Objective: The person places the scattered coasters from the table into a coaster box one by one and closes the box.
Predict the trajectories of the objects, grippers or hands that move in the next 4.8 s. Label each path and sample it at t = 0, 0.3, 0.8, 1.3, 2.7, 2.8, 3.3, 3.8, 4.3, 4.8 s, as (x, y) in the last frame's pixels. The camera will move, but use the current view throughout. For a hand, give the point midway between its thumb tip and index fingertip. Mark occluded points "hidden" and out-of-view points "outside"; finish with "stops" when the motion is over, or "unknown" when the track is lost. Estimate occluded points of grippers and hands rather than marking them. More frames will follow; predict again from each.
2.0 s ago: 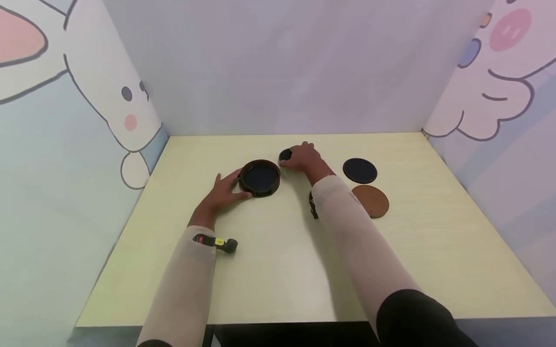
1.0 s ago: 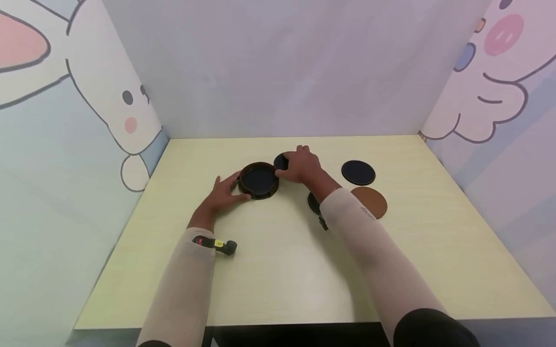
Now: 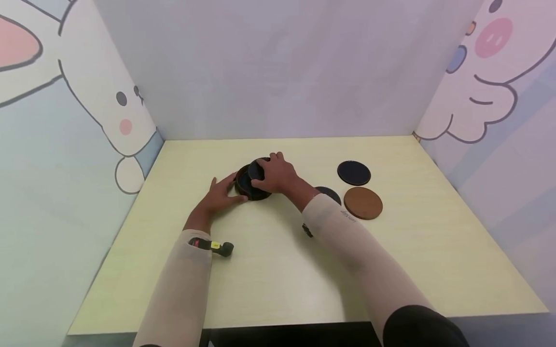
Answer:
black round coaster: (262, 172) (259, 174) (253, 176) (252, 177) stops
black round coaster: (328, 196) (328, 196) (328, 196) (328, 196) (328, 196) (328, 196) (328, 196) (328, 196) (327, 210) (329, 211)
right hand: (255, 171) (252, 174) (246, 176) (245, 176) (259, 163) (265, 162) (291, 173) (307, 189) (313, 199) (315, 207)

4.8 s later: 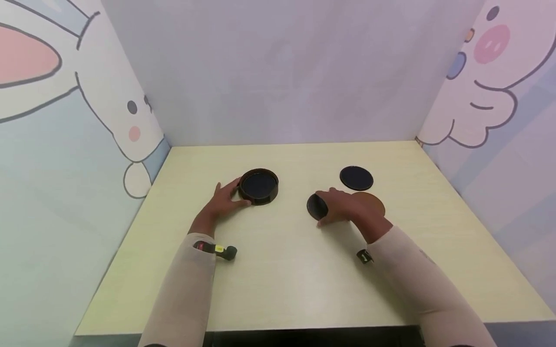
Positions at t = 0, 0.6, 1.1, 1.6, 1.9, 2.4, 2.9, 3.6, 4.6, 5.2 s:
black round coaster: (324, 207) (325, 207) (326, 208) (324, 209) (325, 210) (325, 210) (321, 206) (308, 193) (291, 189) (279, 184)
right hand: (317, 211) (317, 212) (317, 213) (317, 214) (317, 214) (315, 212) (315, 207) (307, 194) (293, 186) (280, 183)

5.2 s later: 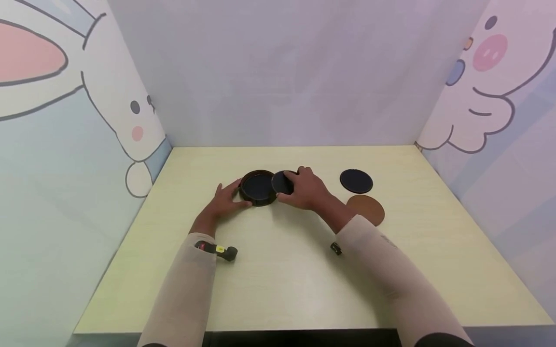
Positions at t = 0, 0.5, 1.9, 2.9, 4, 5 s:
black round coaster: (286, 183) (277, 182) (258, 184) stops
right hand: (281, 184) (272, 182) (252, 186) (254, 181) (348, 181) (347, 178)

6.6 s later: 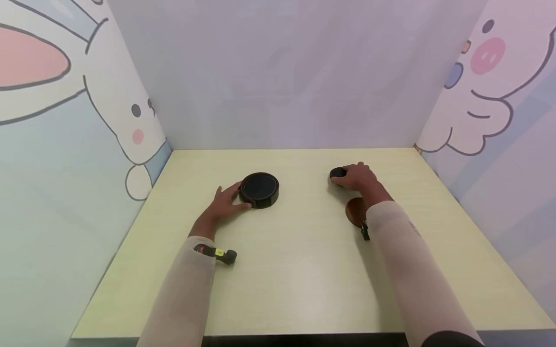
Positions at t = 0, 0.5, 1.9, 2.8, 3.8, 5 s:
black round coaster: (344, 176) (334, 175) (299, 177) (277, 179) (261, 186) (257, 187)
right hand: (340, 173) (330, 172) (294, 177) (272, 181) (258, 190) (255, 189)

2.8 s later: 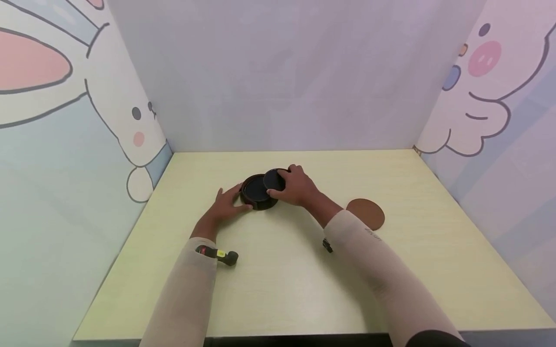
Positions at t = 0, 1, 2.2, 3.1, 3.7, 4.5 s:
black round coaster: (278, 180) (262, 187) stops
right hand: (273, 182) (259, 192) (256, 190) (296, 166) (318, 175) (336, 191)

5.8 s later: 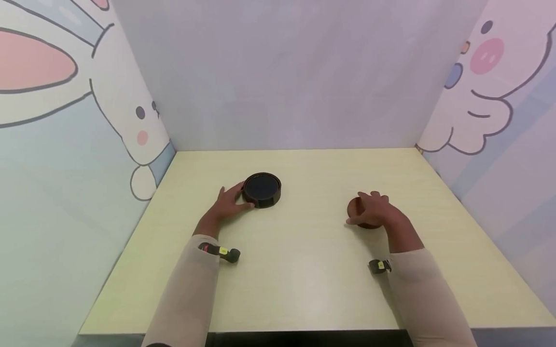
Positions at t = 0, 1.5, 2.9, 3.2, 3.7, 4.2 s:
brown round lid: (366, 212) (367, 214) (364, 199) (360, 197) (357, 194) (342, 190)
right hand: (357, 208) (359, 216) (359, 197) (357, 195) (352, 192) (337, 190)

